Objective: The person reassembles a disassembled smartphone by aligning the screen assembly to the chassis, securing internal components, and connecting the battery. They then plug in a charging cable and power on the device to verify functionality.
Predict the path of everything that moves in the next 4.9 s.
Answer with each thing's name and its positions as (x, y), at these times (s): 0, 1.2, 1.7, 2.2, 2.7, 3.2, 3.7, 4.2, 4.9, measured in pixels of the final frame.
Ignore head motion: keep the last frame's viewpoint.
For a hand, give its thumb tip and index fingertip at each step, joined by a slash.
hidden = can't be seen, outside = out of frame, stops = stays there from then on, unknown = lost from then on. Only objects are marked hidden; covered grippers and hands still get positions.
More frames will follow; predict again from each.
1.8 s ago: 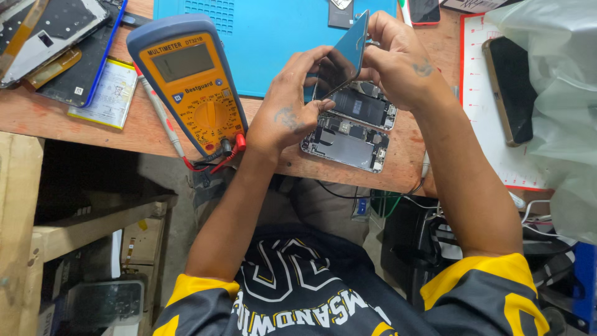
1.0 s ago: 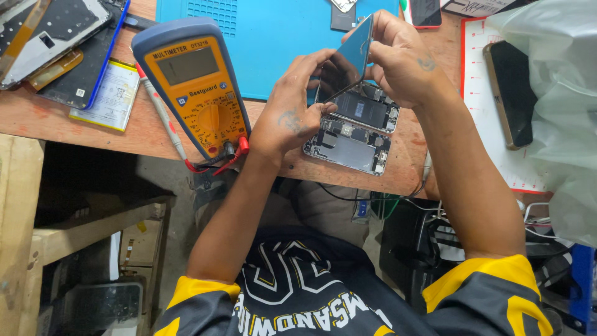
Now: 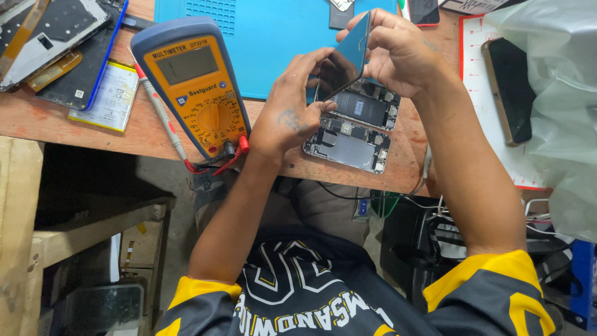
phone screen assembly: (342, 58) (263, 35) stops
red-capped precision screwdriver: hidden (415, 60) (415, 60) (415, 60) (415, 60) (414, 58) (456, 60) (467, 73) (420, 72)
left hand: (333, 105)/(331, 51) (344, 148)/(339, 122) (330, 123)/(328, 93) (330, 104)/(329, 74) (327, 108)/(325, 73) (329, 110)/(327, 76) (361, 119)/(363, 89) stops
right hand: (368, 40)/(354, 25) (246, 41)/(267, 24) (363, 62)/(370, 41) (394, 120)/(401, 89) (393, 119)/(400, 86) (422, 73)/(430, 61) (460, 67)/(467, 61) (462, 71)/(472, 58) (407, 70)/(433, 45)

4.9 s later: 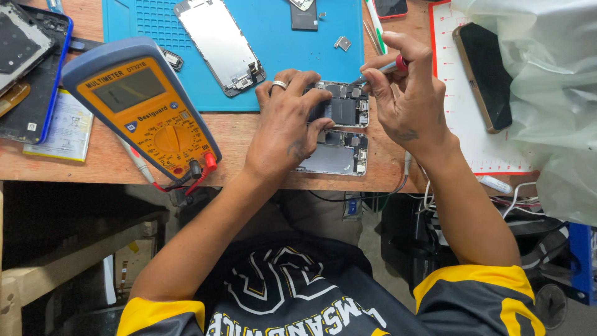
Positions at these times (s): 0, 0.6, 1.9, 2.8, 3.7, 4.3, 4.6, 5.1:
red-capped precision screwdriver: (381, 72) (374, 64) (383, 61) (395, 56) (387, 60) (397, 51) (397, 58) (387, 71)
left hand: (331, 125)/(329, 97) (331, 126)/(329, 98) (331, 124)/(330, 96) (328, 66)/(334, 69) (329, 75)/(335, 75) (343, 69)/(340, 72) (333, 61)/(338, 63) (335, 84)/(339, 80)
right hand: (368, 71)/(390, 42) (349, 64)/(378, 38) (359, 71)/(393, 22) (371, 61)/(415, 13) (366, 67)/(404, 20) (372, 56)/(422, 9) (376, 65)/(417, 12) (365, 77)/(401, 33)

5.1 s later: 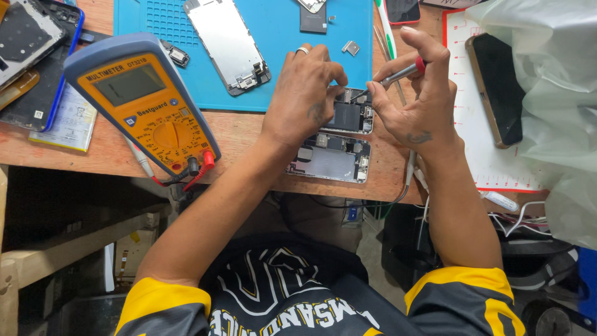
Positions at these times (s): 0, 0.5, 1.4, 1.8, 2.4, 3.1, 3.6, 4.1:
red-capped precision screwdriver: (392, 78) (390, 83) (378, 86) (380, 82) (387, 79) (395, 65) (447, 51) (366, 108)
left hand: (339, 89)/(344, 84) (338, 88)/(341, 87) (334, 89)/(340, 88) (335, 89)/(341, 89) (337, 91)/(341, 90) (342, 79)/(341, 83) (330, 67)/(335, 63) (327, 87)/(331, 87)
right hand: (370, 83)/(407, 40) (369, 87)/(404, 46) (365, 102)/(383, 57) (367, 100)/(396, 47) (367, 90)/(401, 40) (370, 71)/(421, 25) (429, 58)/(485, 12) (352, 106)/(357, 90)

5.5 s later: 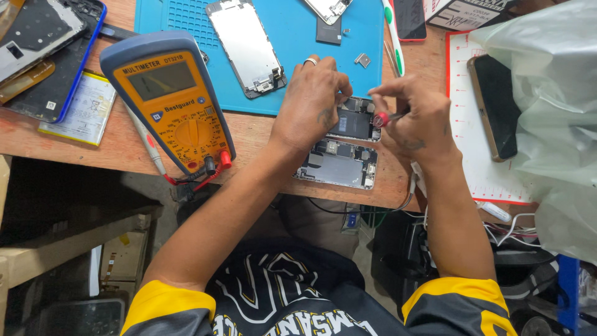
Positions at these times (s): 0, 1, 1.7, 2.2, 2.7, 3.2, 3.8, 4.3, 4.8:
red-capped precision screwdriver: (391, 118) (384, 117) (377, 124) (376, 123) (383, 104) (381, 101) (420, 76) (426, 91) (426, 91)
black phone battery: (350, 124) (350, 124) (350, 124) (350, 124) (352, 126) (355, 123) (365, 128) (346, 170) (335, 168)
left hand: (339, 94)/(346, 97) (348, 123)/(349, 89) (348, 125)/(347, 91) (348, 125)/(346, 92) (348, 126)/(348, 91) (361, 122)/(352, 95) (355, 120)/(356, 117) (347, 168)/(337, 154) (313, 187)/(305, 134)
right hand: (378, 98)/(384, 92) (373, 116)/(367, 106) (367, 121)/(358, 101) (365, 123)/(359, 102) (358, 120)/(366, 112) (370, 110)/(375, 102) (419, 81)/(425, 63) (369, 181)/(371, 146) (363, 172)/(367, 161)

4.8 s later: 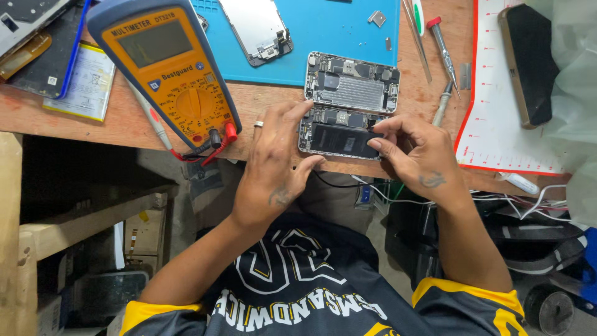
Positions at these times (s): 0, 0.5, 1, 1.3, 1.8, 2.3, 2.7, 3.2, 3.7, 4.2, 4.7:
black phone battery: (343, 141) (346, 143) (352, 149) stops
left hand: (319, 161)/(309, 101) (325, 165)/(323, 115) (340, 168)/(346, 145) (340, 168)/(346, 142) (342, 167)/(345, 146) (342, 165)/(345, 146) (342, 166)/(342, 148) stops
right hand: (373, 144)/(378, 132) (369, 153)/(377, 134) (361, 170)/(379, 135) stops

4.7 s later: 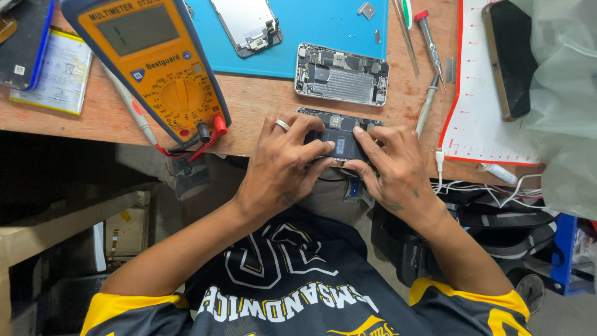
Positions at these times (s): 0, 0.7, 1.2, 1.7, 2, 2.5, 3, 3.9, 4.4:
left hand: (329, 163)/(330, 148) (331, 164)/(331, 147) (328, 163)/(330, 147) (328, 165)/(329, 148) (328, 165)/(329, 148) (329, 164)/(330, 147) (328, 166)/(326, 136) (318, 162)/(309, 108) (318, 165)/(308, 114)
right hand: (349, 168)/(359, 131) (347, 168)/(366, 125) (344, 173)/(367, 124) (342, 175)/(366, 124) (344, 173)/(363, 125) (345, 170)/(361, 126) (344, 169)/(359, 126) (347, 168)/(362, 126) (348, 122)/(359, 86)

